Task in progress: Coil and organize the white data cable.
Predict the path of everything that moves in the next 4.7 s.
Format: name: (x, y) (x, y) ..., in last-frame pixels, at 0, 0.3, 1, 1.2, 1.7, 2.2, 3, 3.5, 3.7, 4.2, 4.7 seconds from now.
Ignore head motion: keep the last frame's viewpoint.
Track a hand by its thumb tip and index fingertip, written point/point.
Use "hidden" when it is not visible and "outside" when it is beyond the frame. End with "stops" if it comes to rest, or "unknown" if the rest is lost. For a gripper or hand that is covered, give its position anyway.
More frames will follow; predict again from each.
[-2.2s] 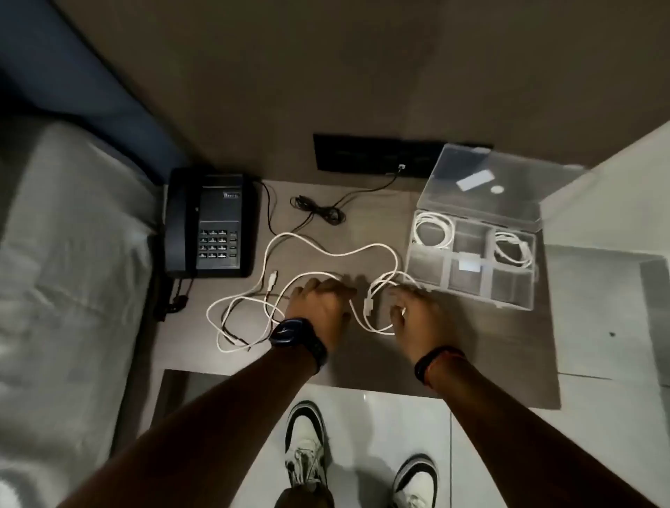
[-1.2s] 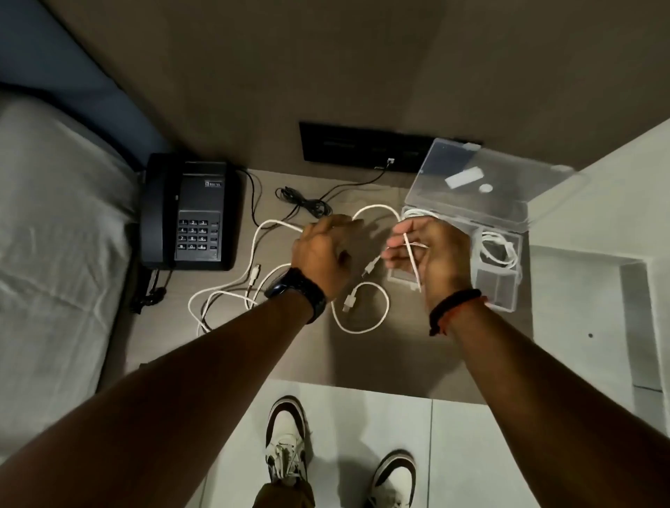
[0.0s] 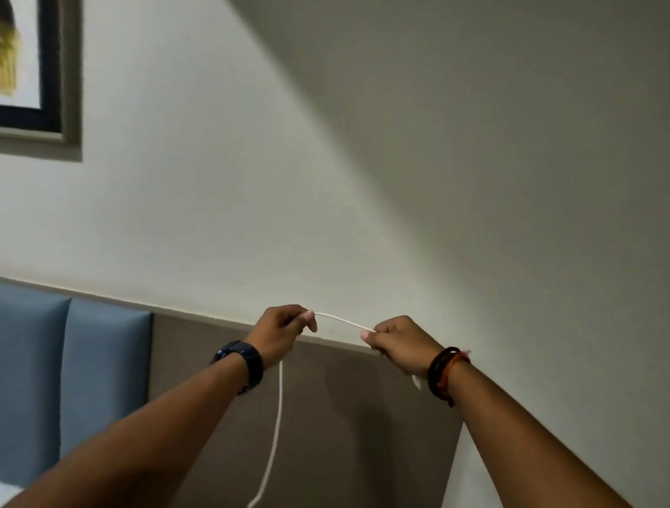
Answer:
white data cable: (281, 377) (281, 398) (359, 290) (352, 290) (368, 263) (346, 281) (357, 291) (496, 208) (452, 246) (342, 302) (378, 289)
left hand: (312, 312)/(314, 334) (347, 283)/(351, 323) (357, 267)/(328, 303) (356, 260)/(325, 294) (363, 247)/(350, 297) (339, 235)/(301, 265) (338, 246)/(302, 278) (352, 279)/(323, 327) (362, 280)/(329, 314) (338, 289)/(334, 292) (366, 299)/(372, 292)
right hand: (361, 332)/(383, 352) (378, 247)/(354, 245) (463, 206)/(522, 217) (377, 274)/(394, 326) (429, 192)/(425, 222) (374, 281)/(401, 339) (389, 277)/(419, 333) (480, 175)/(461, 179) (412, 238)/(420, 269) (350, 300)/(398, 338) (391, 262)/(431, 309)

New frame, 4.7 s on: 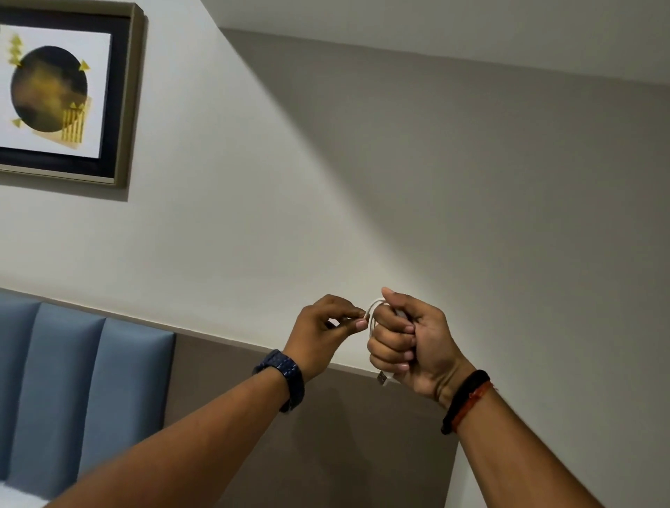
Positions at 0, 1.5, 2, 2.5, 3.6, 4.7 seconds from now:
white data cable: (374, 314) (389, 334) (389, 335) (393, 362) (395, 350) (398, 345)
left hand: (362, 322)/(367, 316) (375, 319)/(383, 325) (395, 335)/(388, 338) (339, 338)/(349, 340) (390, 346)/(376, 347) (378, 327)/(390, 328)
right hand: (381, 292)/(411, 329) (401, 304)/(400, 335) (399, 313)/(394, 337) (401, 325)/(417, 364) (411, 316)/(417, 351) (415, 311)/(419, 346)

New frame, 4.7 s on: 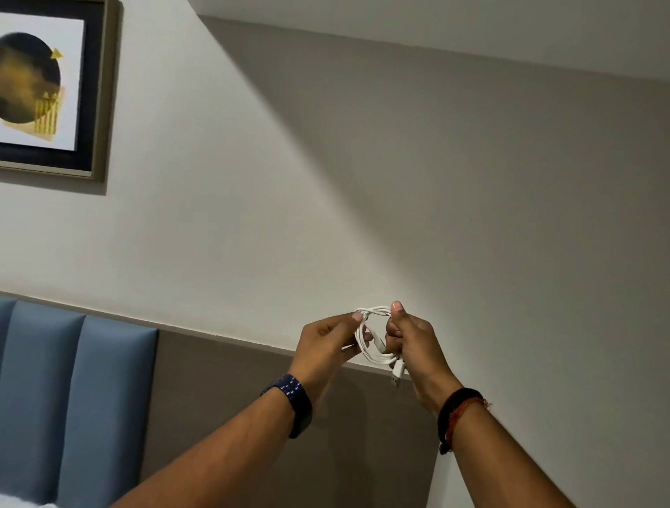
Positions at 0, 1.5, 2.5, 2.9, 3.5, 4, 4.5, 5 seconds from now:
white data cable: (377, 336) (374, 364) (372, 355) (365, 356) (371, 355) (375, 349) (362, 367) (356, 380)
left hand: (357, 318)/(370, 319) (341, 370)/(350, 341) (369, 355)/(360, 345) (348, 349)/(352, 341) (355, 355)/(359, 346) (355, 344)/(360, 334) (343, 359)/(347, 351) (339, 375)/(346, 367)
right hand: (395, 302)/(398, 336) (385, 329)/(396, 363) (385, 323)/(389, 360) (373, 352)/(368, 360) (381, 353)/(380, 346) (386, 345)/(382, 348) (367, 382)/(370, 366) (375, 396)/(364, 383)

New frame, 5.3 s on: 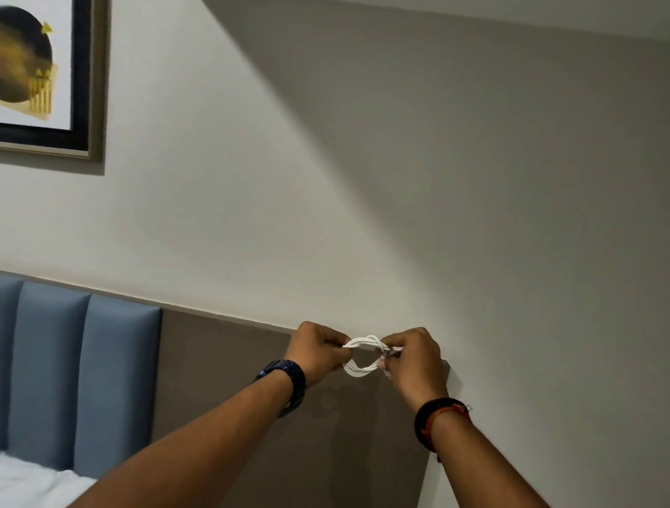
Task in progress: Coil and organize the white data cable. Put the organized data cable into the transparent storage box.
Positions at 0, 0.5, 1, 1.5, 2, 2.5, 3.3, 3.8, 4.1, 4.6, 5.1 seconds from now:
white data cable: (364, 355) (382, 374) (389, 421) outside outside outside outside outside outside outside outside
left hand: (348, 356)/(358, 351) (366, 370)/(373, 363) (373, 422)/(378, 419) outside outside outside outside outside outside outside outside
right hand: (384, 359)/(378, 344) (407, 368)/(396, 362) (407, 418)/(399, 401) outside outside outside outside outside outside outside outside

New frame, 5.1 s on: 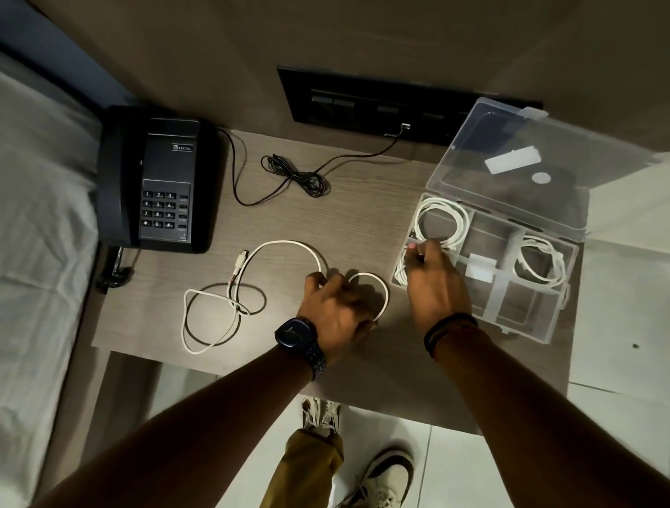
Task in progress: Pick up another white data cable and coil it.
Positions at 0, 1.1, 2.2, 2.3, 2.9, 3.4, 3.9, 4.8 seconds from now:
white data cable: (246, 262) (390, 179) hidden hidden hidden hidden hidden hidden
left hand: (366, 332)/(366, 317) (359, 117)/(346, 190) unknown
right hand: (414, 256)/(409, 244) (471, 142)/(573, 250) unknown

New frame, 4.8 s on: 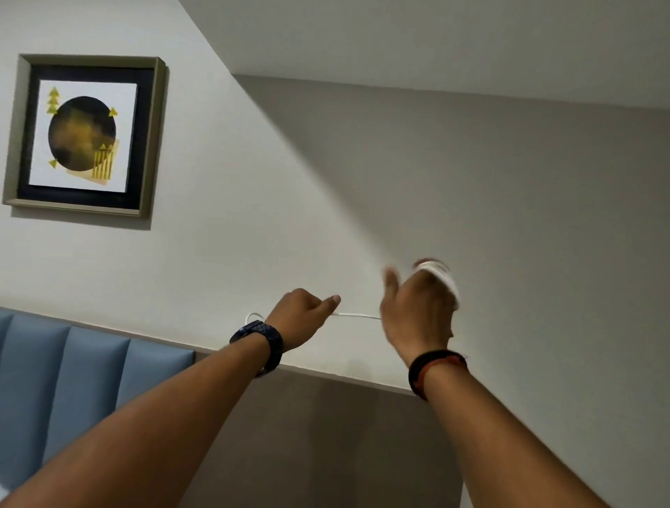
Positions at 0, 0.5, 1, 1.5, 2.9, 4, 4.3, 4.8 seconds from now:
white data cable: (440, 275) (331, 280) (415, 285) (345, 321) (380, 330) (380, 340) (376, 351) (386, 361)
left hand: (336, 294)/(307, 322) (318, 273)/(305, 321) (351, 296)/(327, 339) (321, 308)/(320, 312) (367, 325)/(376, 334) (376, 339)/(358, 326) (367, 360)/(366, 357) (342, 354)/(358, 354)
right hand: (393, 265)/(417, 272) (344, 252)/(367, 292) (368, 285)/(386, 305) (351, 310)/(380, 334) (382, 300)/(387, 332) (395, 317)/(389, 345) (386, 330)/(389, 340) (396, 340)/(399, 345)

